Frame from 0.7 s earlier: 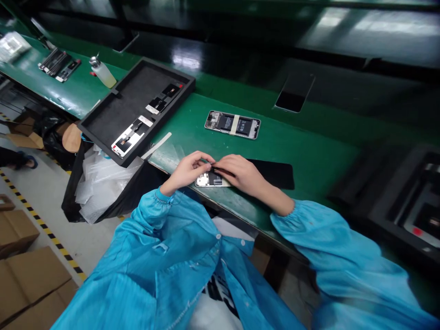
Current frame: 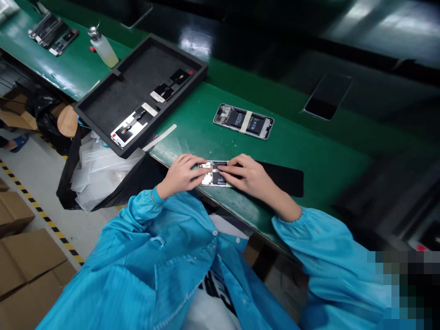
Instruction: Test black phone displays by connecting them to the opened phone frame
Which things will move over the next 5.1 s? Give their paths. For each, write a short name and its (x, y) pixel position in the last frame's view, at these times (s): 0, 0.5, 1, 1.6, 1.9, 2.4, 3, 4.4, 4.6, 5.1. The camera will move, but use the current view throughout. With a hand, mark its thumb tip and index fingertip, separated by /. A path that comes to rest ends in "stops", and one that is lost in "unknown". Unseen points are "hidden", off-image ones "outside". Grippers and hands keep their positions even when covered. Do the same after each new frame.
opened phone frame with tape: (223, 174) (223, 174) (223, 174) (223, 174) (223, 174) (223, 174) (236, 174) (240, 170) stops
left hand: (205, 174)/(212, 170) (204, 181)/(211, 171) (203, 180)/(212, 170) (202, 180)/(210, 171) (202, 179)/(208, 169) (202, 178)/(211, 171) (217, 185)/(233, 160) (233, 181)/(250, 154) (235, 182)/(248, 156) (236, 182)/(247, 157)
right hand: (222, 173)/(216, 169) (221, 173)/(217, 169) (221, 173)/(217, 168) (222, 174)/(215, 169) (222, 175)/(215, 169) (221, 174)/(215, 170) (264, 192)/(269, 160) (323, 182)/(327, 153) (348, 186)/(336, 157) (363, 182)/(340, 158)

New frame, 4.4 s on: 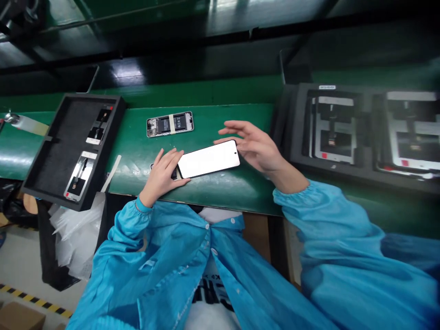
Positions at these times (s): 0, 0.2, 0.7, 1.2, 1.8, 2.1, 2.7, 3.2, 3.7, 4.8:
opened phone frame with tape: (175, 171) (176, 170) (174, 171) (176, 171) (175, 170) (176, 169) (175, 169) (178, 170) (175, 175) (187, 180)
left hand: (188, 178)/(184, 151) (189, 178)/(184, 153) (189, 178)/(184, 155) (189, 179)/(184, 155) (176, 181)/(176, 153) (173, 181)/(177, 158) (177, 181)/(174, 168) (179, 178)/(172, 168) (166, 182)/(166, 176) (185, 185)/(181, 182)
right hand: (233, 148)/(224, 126) (240, 145)/(227, 128) (243, 139)/(227, 127) (242, 136)/(227, 132) (225, 140)/(223, 136) (225, 139)/(223, 137) (223, 141)/(221, 137) (215, 152)/(223, 141) (219, 155)/(221, 142) (223, 154)/(230, 140)

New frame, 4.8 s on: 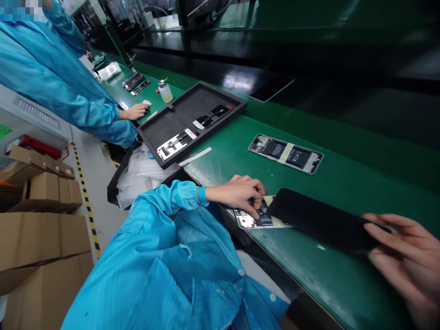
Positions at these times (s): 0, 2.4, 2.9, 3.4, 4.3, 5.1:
opened phone frame with tape: (267, 214) (268, 212) (268, 212) (269, 206) (263, 202) (261, 199)
black phone display: (323, 223) (175, 143) stops
black phone display: hidden hidden hidden outside hidden (273, 191)
left hand: (258, 216)/(253, 209) (179, 149)/(174, 139) (185, 149)/(176, 131) (254, 219)/(264, 194) (248, 201)/(259, 180) (237, 169)/(256, 184)
right hand: (351, 229)/(375, 220) (343, 245)/(349, 236) unknown

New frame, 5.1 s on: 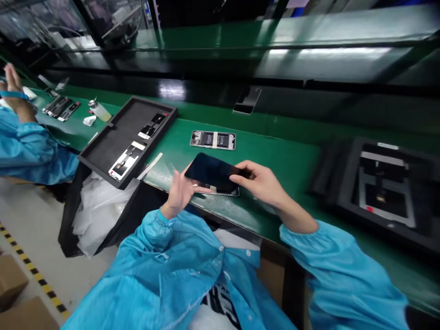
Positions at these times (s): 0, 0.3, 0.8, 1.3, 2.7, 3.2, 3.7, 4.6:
black phone display: (214, 173) (212, 180) (233, 183) (237, 177) (255, 181) (255, 181) (255, 181) (248, 183)
left hand: (183, 167)/(203, 173) (205, 167)/(224, 171) (182, 167)/(185, 163) (200, 171)/(201, 171) (194, 188)/(199, 180) (191, 187)/(196, 181) (192, 186)/(198, 181) (206, 194)/(214, 173)
right hand: (226, 177)/(230, 175) (229, 179)/(231, 181) (242, 178)/(242, 177) (218, 177)/(216, 163) (208, 183)/(206, 179) (208, 182)/(205, 179) (208, 182)/(205, 177) (246, 199)/(248, 172)

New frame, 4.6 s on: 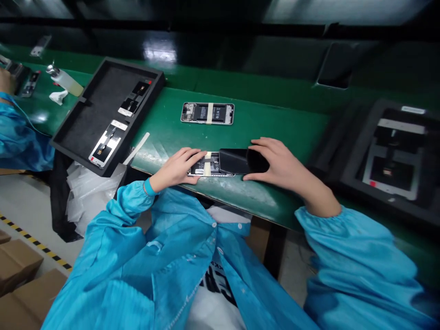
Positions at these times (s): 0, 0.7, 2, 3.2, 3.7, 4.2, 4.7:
opened phone frame with tape: (210, 164) (209, 162) (204, 163) (201, 164) (202, 165) (203, 171) (206, 173)
black phone display: (244, 161) (244, 162) (247, 160) (238, 163) (236, 165) (240, 162) (240, 160)
left hand: (199, 176)/(207, 152) (220, 176)/(228, 142) (211, 175)/(211, 146) (204, 184)/(207, 148) (201, 177)/(205, 162) (192, 168)/(189, 167) (193, 168)/(195, 166)
right hand: (242, 179)/(244, 149) (244, 169)/(244, 147) (319, 129)/(271, 141) (278, 135)/(266, 145) (237, 178)/(240, 148) (240, 175)/(242, 149) (239, 173)/(242, 148)

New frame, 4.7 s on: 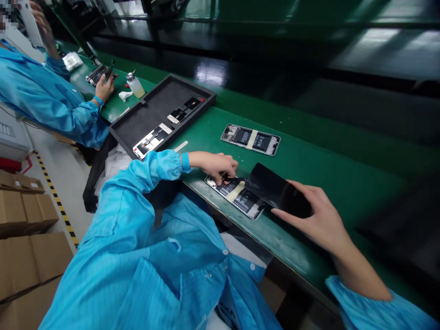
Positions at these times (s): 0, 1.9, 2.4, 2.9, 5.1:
opened phone frame with tape: (234, 193) (237, 185) stops
black phone display: (278, 192) (138, 134) (142, 135) hidden (142, 132)
left hand: (221, 185)/(223, 183) (147, 129)/(140, 116) (147, 124)/(146, 119) (172, 162)/(173, 136) (248, 197)/(252, 194)
right hand: (271, 205)/(281, 181) (276, 206)/(290, 181) (303, 226)/(318, 206) unknown

